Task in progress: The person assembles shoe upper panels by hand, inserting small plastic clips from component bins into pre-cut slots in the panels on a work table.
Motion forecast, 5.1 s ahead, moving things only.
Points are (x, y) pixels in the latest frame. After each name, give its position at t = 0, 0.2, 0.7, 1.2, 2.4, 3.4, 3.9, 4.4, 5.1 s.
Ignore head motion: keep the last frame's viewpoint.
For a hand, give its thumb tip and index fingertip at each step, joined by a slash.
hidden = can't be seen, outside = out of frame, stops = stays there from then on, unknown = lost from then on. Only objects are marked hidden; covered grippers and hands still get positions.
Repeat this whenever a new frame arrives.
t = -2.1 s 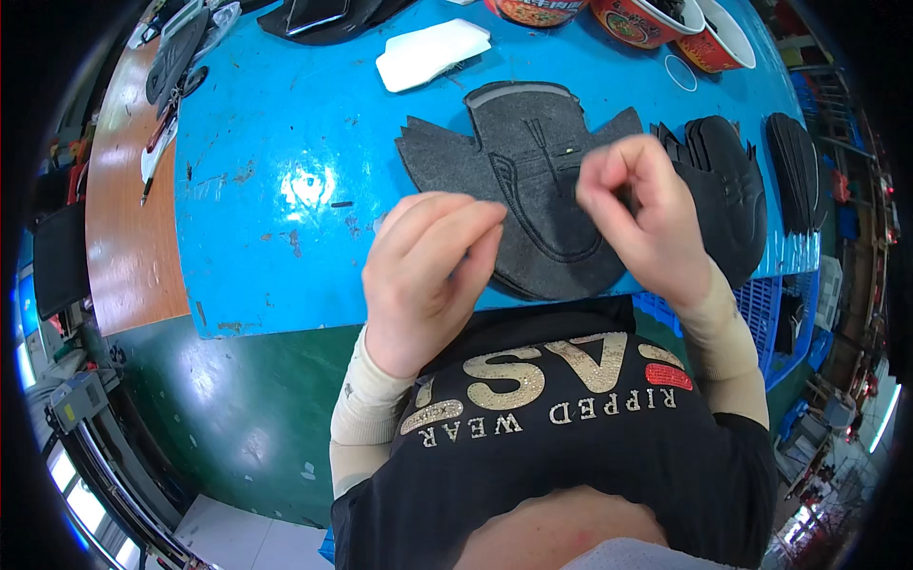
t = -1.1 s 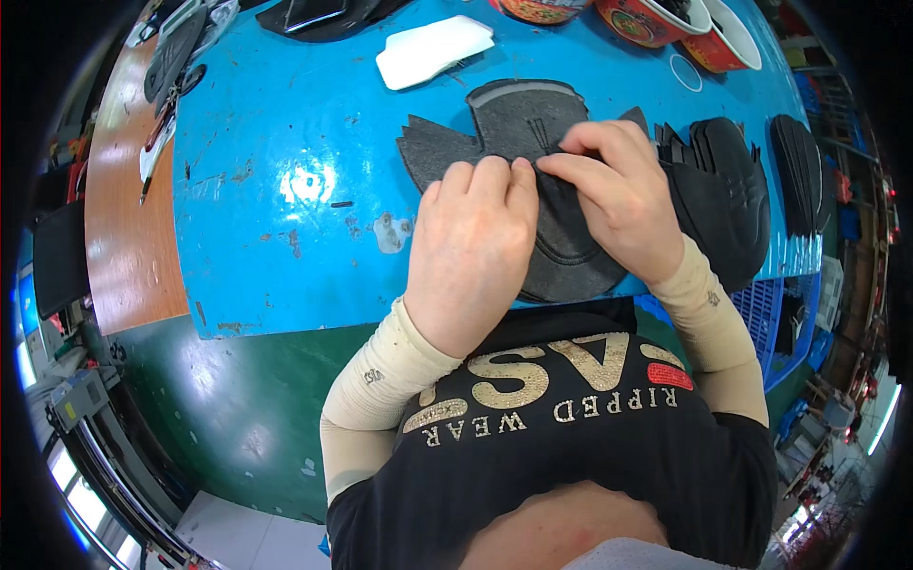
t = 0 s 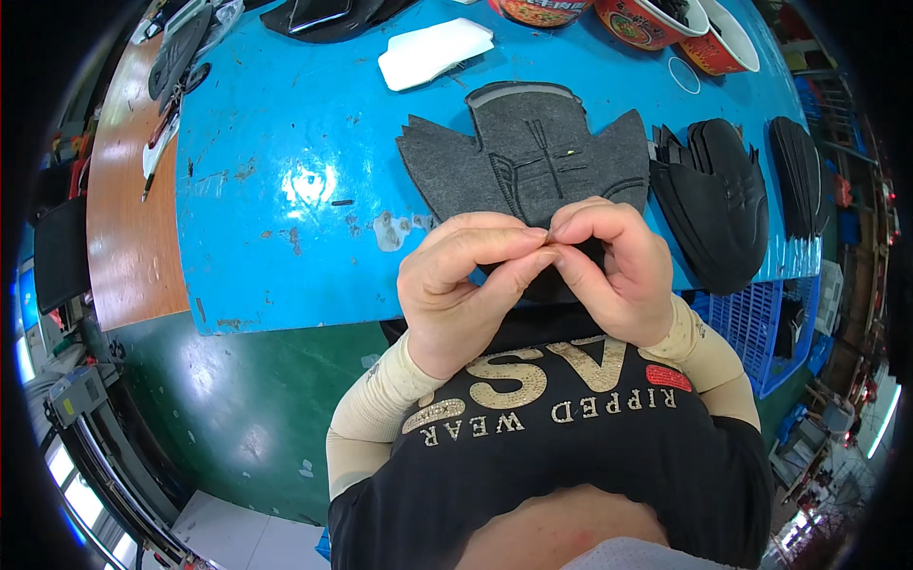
left hand: (535, 262)/(536, 241) (538, 273)/(543, 234) (511, 238)/(526, 221) (515, 220)/(534, 182) (494, 207)/(514, 167) (330, 226)/(332, 202) (338, 184)/(339, 170) (560, 264)/(546, 247) (543, 253)/(552, 236)
right hand: (549, 253)/(563, 232) (561, 261)/(580, 234) (566, 180)/(568, 172) (581, 184)/(568, 170) (573, 178)/(554, 158) (609, 213)/(598, 205) (596, 209)/(585, 198) (570, 270)/(583, 248) (613, 224)/(641, 212)

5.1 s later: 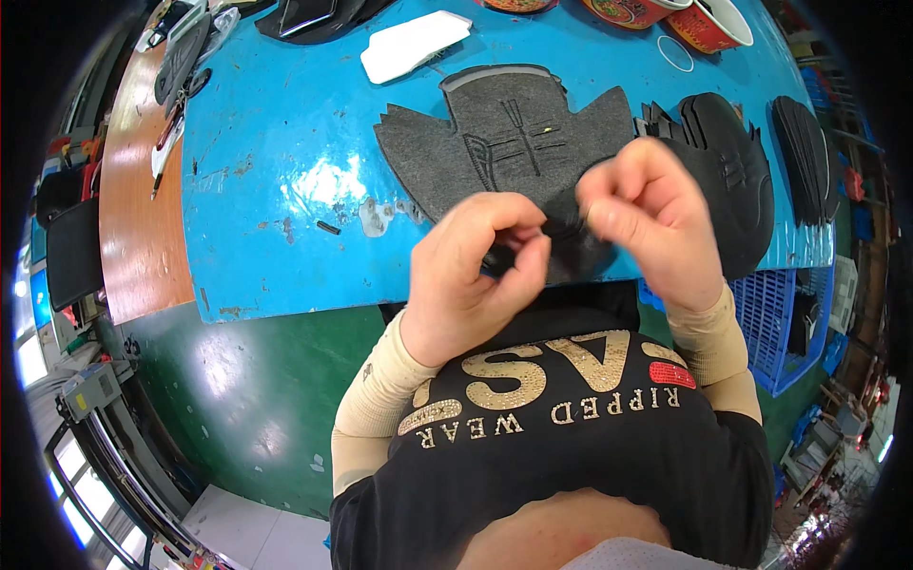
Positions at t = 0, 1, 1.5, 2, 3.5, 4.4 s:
left hand: (528, 236)/(533, 217) (528, 208)/(547, 164) (540, 249)/(540, 231) (504, 222)/(516, 202) (469, 222)/(484, 193) (447, 239)/(461, 219)
right hand: (598, 203)/(628, 189) (588, 166)/(578, 158) (556, 249)/(565, 231) (566, 181)/(584, 168) (616, 161)/(645, 115) (605, 149)/(617, 136)

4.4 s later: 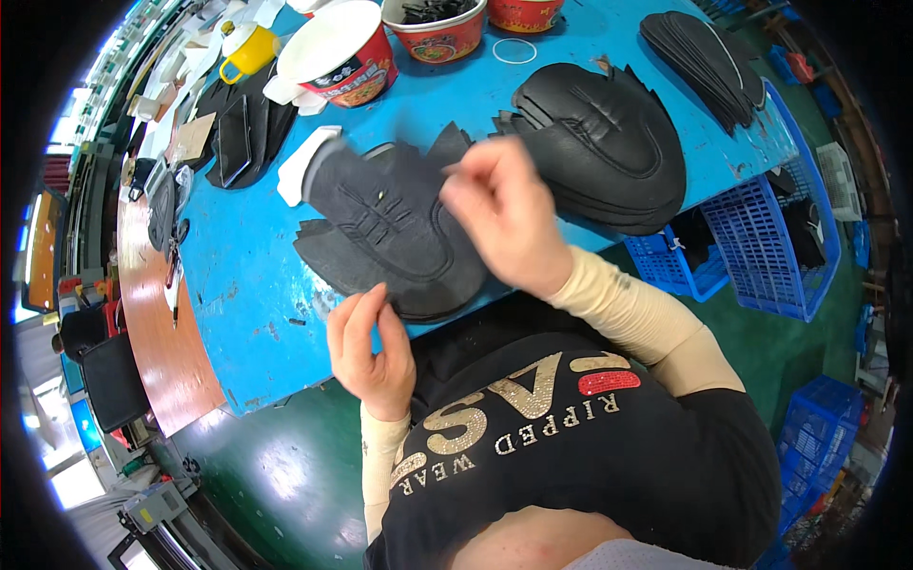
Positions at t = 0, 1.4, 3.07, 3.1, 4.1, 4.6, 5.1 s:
grey-backed black shoe upper panel: (388, 228) (588, 140) stops
small black plastic strip: (296, 325) (296, 325) hidden hidden (309, 321) (325, 323) (392, 280)
left hand: (382, 307)/(381, 289) (449, 277)/(440, 255) (326, 311)/(307, 291) (309, 316)/(292, 297) (310, 323)/(303, 301) (334, 321)/(326, 295) (399, 293)/(397, 261)
right hand: (457, 183)/(463, 167) (460, 194)/(454, 187) (502, 173)/(468, 172) (506, 169)/(472, 168) (387, 359)/(369, 362) (379, 331)/(366, 318) (659, 293)/(653, 289)

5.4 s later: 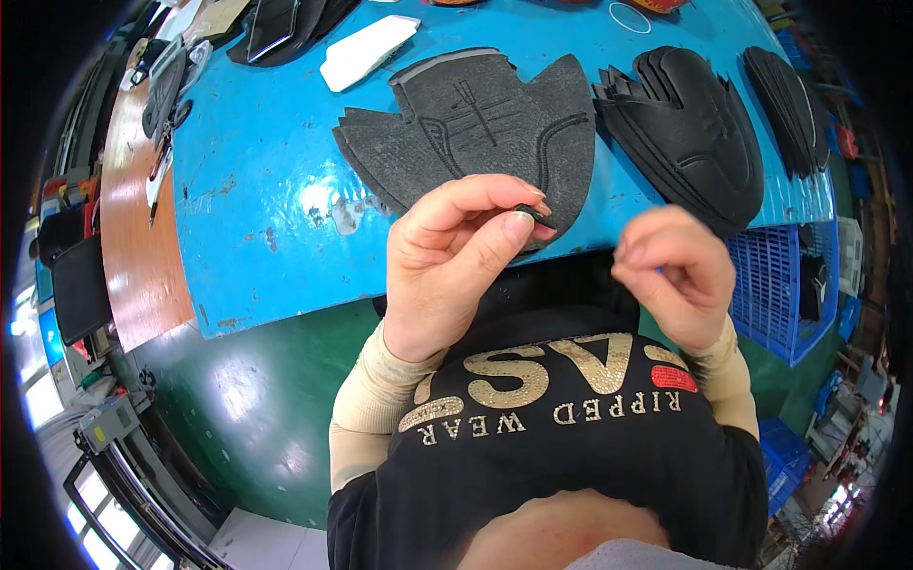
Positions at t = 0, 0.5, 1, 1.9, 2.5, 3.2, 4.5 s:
small black plastic strip: (534, 215) (527, 217) hidden hidden (439, 170) hidden (459, 180)
left hand: (515, 230)/(524, 193) (528, 237)/(523, 200) (511, 238)/(514, 205) (475, 195)/(488, 168) (435, 187)/(433, 151) (487, 152)/(500, 117) (468, 199)/(446, 170)
right hand: (608, 273)/(617, 261) (545, 223)/(567, 199) (581, 168)/(599, 148) (558, 131)/(564, 108) (542, 112)/(544, 92) (537, 102)/(532, 89) (554, 117)/(542, 83)

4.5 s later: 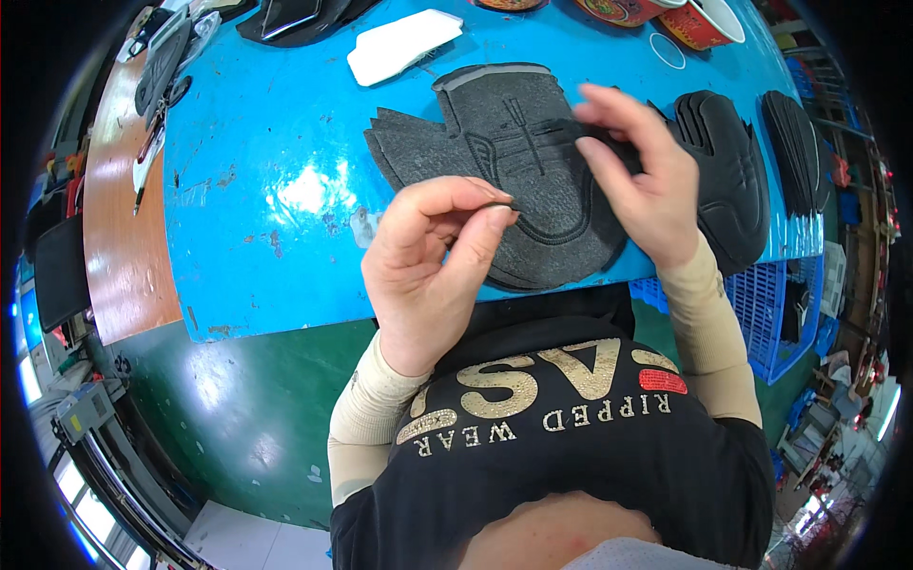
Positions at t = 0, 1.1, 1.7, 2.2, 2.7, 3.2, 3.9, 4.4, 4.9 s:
small black plastic strip: (501, 205) hidden hidden hidden hidden (545, 225) hidden hidden hidden
left hand: (502, 222)/(486, 192) (480, 204)/(489, 181) (494, 199)/(509, 151) (484, 188)/(500, 143) (471, 181)/(485, 145) (535, 244)/(529, 218) (516, 217)/(531, 194) (524, 210)/(546, 179) (529, 196)/(544, 152)
right hand: (589, 144)/(585, 109) (544, 139)/(551, 121) (572, 144)/(556, 135) (564, 152)/(539, 140) (567, 145)/(535, 134) (548, 236)/(558, 208) (595, 153)/(612, 139) (577, 146)/(582, 135) (595, 159)/(578, 144)

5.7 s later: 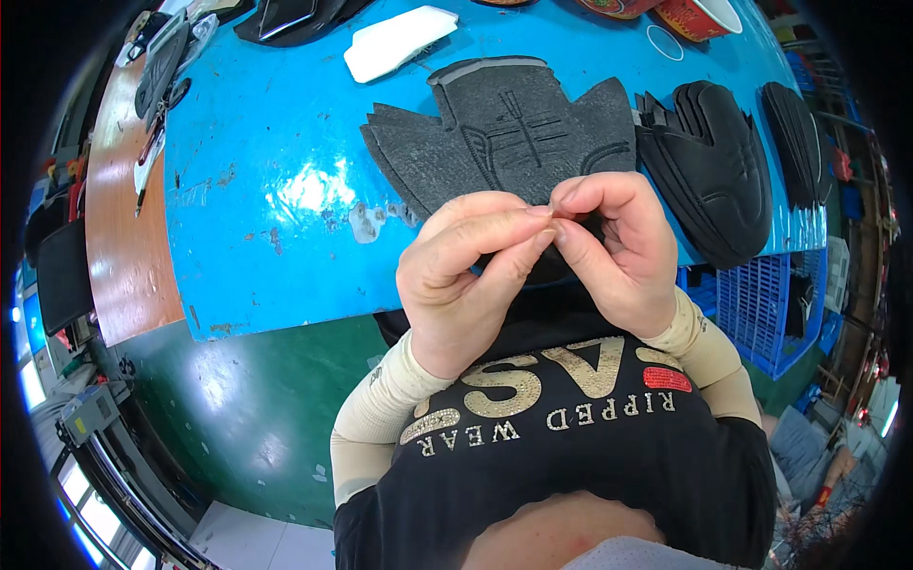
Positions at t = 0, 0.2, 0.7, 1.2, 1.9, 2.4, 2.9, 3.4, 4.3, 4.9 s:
grey-backed black shoe upper panel: (511, 151) (511, 151) (511, 151) (511, 151) (511, 151) (511, 151) (526, 150) (717, 179) stops
bunch of black plastic clips: hidden hidden hidden hidden hidden hidden hidden hidden outside (604, 62)
left hand: (539, 238)/(537, 214) (538, 238)/(538, 211) (487, 206)/(498, 174) (498, 204)/(508, 166) (313, 206)/(312, 185) (302, 218)/(302, 203) (537, 259)/(547, 240) (439, 228)/(444, 207) (427, 232)/(433, 211) (523, 224)/(485, 145)
right hand: (550, 227)/(567, 203) (563, 229)/(581, 197) (540, 143)/(543, 140) (566, 159)/(551, 150) (587, 224)/(564, 218) (574, 214)/(554, 208) (558, 260)/(566, 243) outside outside (635, 80)/(613, 50)

